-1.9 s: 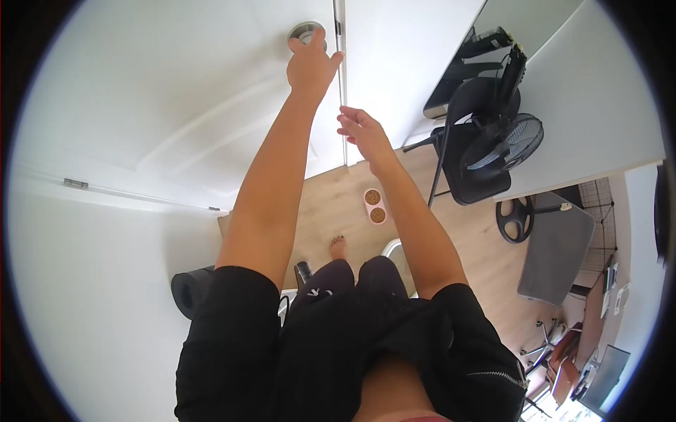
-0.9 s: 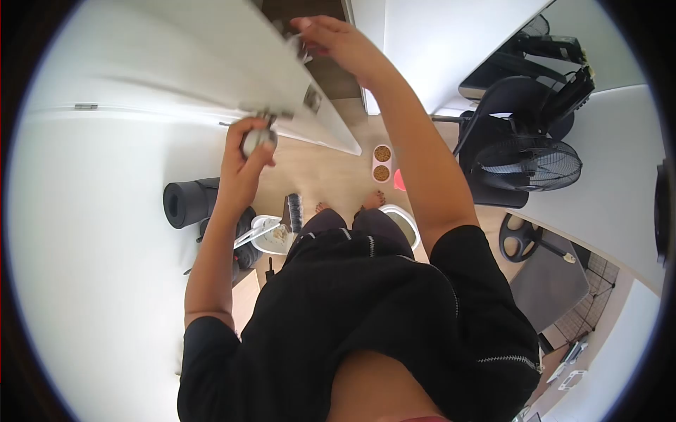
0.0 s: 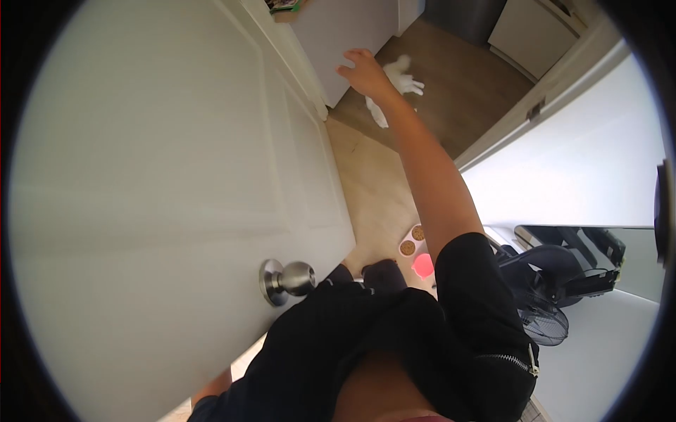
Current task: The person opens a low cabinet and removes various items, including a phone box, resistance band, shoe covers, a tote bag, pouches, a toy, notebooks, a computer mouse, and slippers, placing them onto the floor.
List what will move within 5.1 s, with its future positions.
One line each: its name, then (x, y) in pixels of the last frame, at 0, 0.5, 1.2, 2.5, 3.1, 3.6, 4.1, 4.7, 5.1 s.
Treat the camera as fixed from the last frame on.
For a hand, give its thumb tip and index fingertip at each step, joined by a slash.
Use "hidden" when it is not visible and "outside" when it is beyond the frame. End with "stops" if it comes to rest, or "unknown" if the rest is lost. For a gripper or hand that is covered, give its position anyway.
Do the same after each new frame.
white room door with metal knob: (201, 179) (225, 179) (215, 158) (190, 144) (391, 49) (377, 58) (378, 103) stops
yellow and patterned cloth bundle: hidden hidden outside (422, 197) (459, 195) (456, 195) (417, 191) (234, 239) (199, 285)
left hand: (230, 300)/(232, 290) (243, 280)/(245, 277) (230, 271)/(234, 276) (268, 237)/(267, 225) (422, 123)/(408, 123) (467, 85)/(434, 84) (410, 118)/(393, 105) (239, 246)/(230, 241) (203, 286)/(203, 287)
right hand: (336, 66)/(346, 53) (295, 16)/(302, 8) outside (431, 184)/(430, 167) (471, 185)/(471, 173) (467, 183)/(467, 172) (411, 158)/(413, 152) (223, 233)/(217, 231) (217, 280)/(202, 275)

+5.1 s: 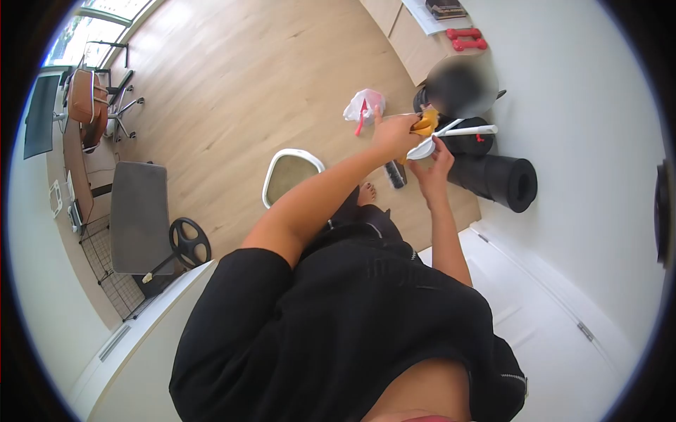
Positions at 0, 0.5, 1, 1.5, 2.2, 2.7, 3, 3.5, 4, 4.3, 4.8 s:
yellow and patterned cloth bundle: (425, 123) (380, 64) (365, 51) (395, 23) (402, 20) (384, 34) (369, 61) (383, 90) (400, 114) (383, 111) (347, 64)
light wood cabinet door: (382, 15) (382, 15) (382, 15) (382, 15) outside outside outside outside outside outside outside
light wood cabinet door: (414, 44) (414, 44) (414, 44) (414, 44) (403, 40) (398, 44) (388, 59) (402, 80) (421, 93) (415, 88) (407, 93)
grey roll-up organizer pouch: hidden hidden hidden hidden hidden hidden (323, 21) (323, 21) (323, 21) (323, 21) (335, 26)
left hand: (421, 136)/(418, 128) (324, 27)/(324, 24) outside (385, 0)/outside outside (357, 2)/outside outside outside outside outside (334, 36)/(340, 21)
right hand: (414, 160)/(434, 139) (376, 65)/(384, 52) (362, 43)/(374, 48) (393, 19)/(408, 18) (393, 13)/(412, 12) (374, 26)/(392, 24) (359, 47)/(380, 50) (380, 73)/(390, 83) (400, 93)/(409, 111) (386, 87)/(398, 105) (346, 49)/(357, 55)

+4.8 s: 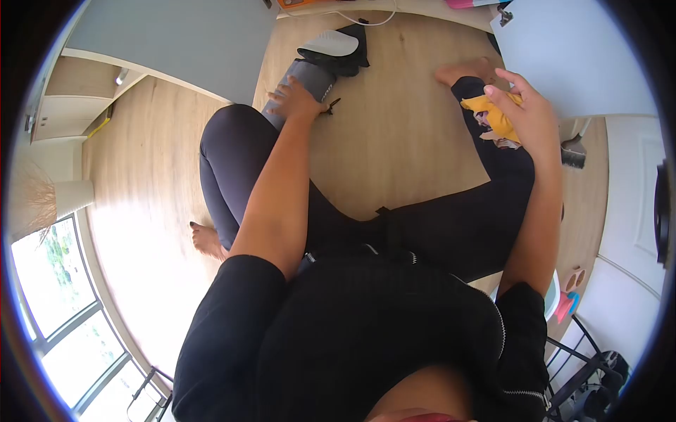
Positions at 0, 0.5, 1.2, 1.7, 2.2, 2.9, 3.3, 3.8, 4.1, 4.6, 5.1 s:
yellow and patterned cloth bundle: (496, 116) (480, 127) (437, 129) (426, 102) stops
grey roll-up organizer pouch: (303, 87) (343, 105) (365, 117) (357, 115) (361, 113) (376, 110) (345, 134) (343, 134) (340, 137) (334, 135) (334, 135)
black shoe cover with white sole: (338, 46) (338, 46) (338, 46) (338, 46) (338, 46) (338, 46) (338, 46) (340, 51) (355, 57) (382, 42) (369, 43)
left hand: (327, 103)/(294, 71) (321, 85)/(314, 79) (338, 125)/(319, 75) (311, 98)/(310, 90) (334, 106)/(334, 97) (370, 139)/(364, 108) (332, 102)/(321, 100) (305, 107)/(283, 84) (317, 89)/(295, 69) (377, 41)/(376, 38) (359, 32)/(361, 40)
right hand: (491, 86)/(499, 77) (475, 98)/(479, 87) (430, 124)/(438, 116) (392, 114)/(407, 110) (361, 126)/(370, 100) (375, 104)/(387, 105) (349, 114)/(350, 108) (348, 56)/(365, 36) (372, 48)/(384, 46) (409, 3)/outside (394, 45)/(410, 31)

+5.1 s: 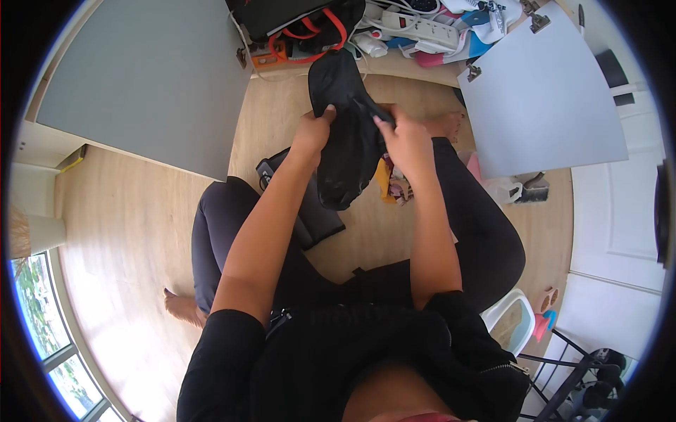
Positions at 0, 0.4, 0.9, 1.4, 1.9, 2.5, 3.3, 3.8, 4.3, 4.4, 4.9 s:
black shoe cover with white sole: (346, 129) (374, 119) (336, 117) (341, 168) (341, 200) stops
black phone box lid with GX logo: (290, 13) (290, 13) (290, 13) (290, 13) outside (338, 137) (357, 124) (338, 136) (362, 151) (361, 164) (320, 171)
black phone box base with white insert: hidden hidden hidden (297, 7) (305, 7) (332, 142) (322, 139) (317, 144) (308, 135) (307, 134) (313, 142)
black phone screen panel: hidden hidden hidden hidden hidden hidden (319, 148) (313, 151) (298, 148) (297, 148) (306, 137)
left hand: (334, 107)/(335, 113) (329, 115)/(329, 123) (305, 113)/(340, 113) (318, 144)/(302, 138) (323, 135)/(327, 133) (314, 122)/(343, 129) (299, 127)/(339, 129) (282, 133)/(326, 129) (267, 129)/(323, 115) (266, 130)/(321, 116) (279, 130)/(319, 131)
right hand: (369, 126)/(384, 107) (412, 107)/(413, 107) (349, 118)/(378, 96) (336, 89)/(347, 83) outside (360, 129)/(345, 124) (366, 136)/(361, 116) (339, 149)/(358, 126) (356, 173)/(388, 140) (352, 181)/(382, 154) (331, 153)/(332, 138)

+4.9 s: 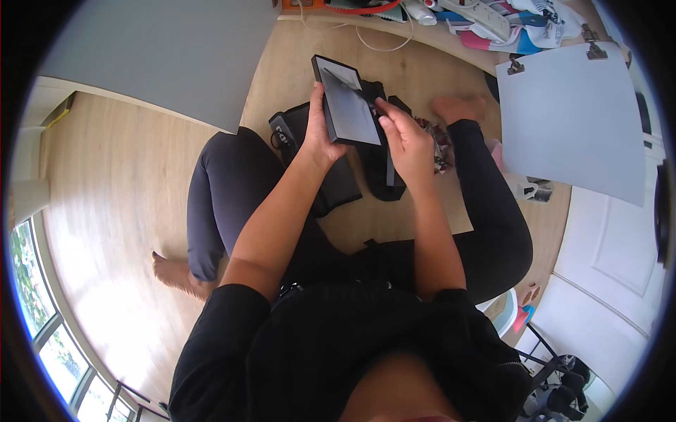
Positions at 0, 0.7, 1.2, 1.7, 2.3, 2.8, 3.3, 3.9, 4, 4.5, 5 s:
black phone box lid with GX logo: (394, 158) (394, 158) (394, 158) (394, 158) (394, 158) (399, 142) (419, 119) (390, 107) (388, 107) (385, 108) (375, 108)
black phone box base with white insert: (346, 101) (359, 105) (355, 103) (350, 97) (350, 97) (348, 94) (351, 96) (362, 110) (362, 109) (361, 112) (356, 116)
black phone screen panel: (352, 97) (400, 79) (357, 93) (353, 92) (352, 95) (349, 93) (353, 95) hidden hidden hidden hidden
left hand: (313, 82)/(356, 90) (328, 80)/(375, 95) (321, 81)/(365, 91) (314, 81)/(367, 86) (310, 80)/(371, 83) (306, 76)/(370, 77) (311, 79)/(373, 79) (355, 96)/(385, 111) (354, 97)/(383, 110) (347, 98)/(385, 111) (336, 100)/(384, 107)
right hand: (378, 120)/(381, 103) (430, 103)/(426, 98) (387, 123)/(384, 104) (374, 128)/(368, 108) (361, 139)/(357, 118) (394, 128)/(418, 121) (406, 111)/(435, 95) (362, 102)/(407, 77) (362, 101)/(406, 77) (358, 103)/(400, 81) (358, 102)/(391, 87)

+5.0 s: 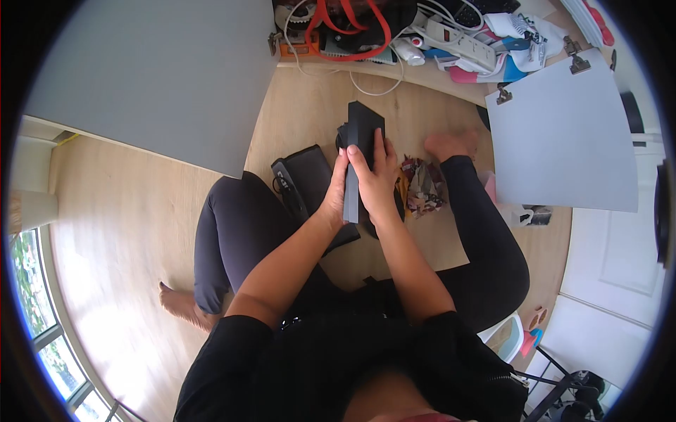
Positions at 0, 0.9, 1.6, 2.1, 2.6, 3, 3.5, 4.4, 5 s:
black shoe cover with white sole: (372, 217) (372, 217) (391, 185) (394, 200) stops
black phone box lid with GX logo: (364, 156) (350, 155) (310, 137) (343, 143) stops
red cylindrical speaker: hidden hidden hidden outside outside outside outside (285, 96) (287, 95)
red resistance band: (349, 28) (349, 28) (349, 28) (349, 28) (349, 28) (349, 28) (349, 28) (349, 28) (352, 1)
left hand: (330, 149)/(376, 151) (342, 151)/(339, 152) (297, 132)/(296, 134) (336, 139)/(327, 136) (339, 171)/(325, 128) (333, 174)/(327, 136) (336, 169)/(327, 147) (338, 171)/(330, 154) (340, 169)/(331, 154)
right hand: (349, 150)/(382, 132) (369, 154)/(378, 142) (399, 172)/(407, 156) (403, 185)/(416, 173) (406, 92)/(409, 90) outside outside (272, 87)/(274, 58) outside

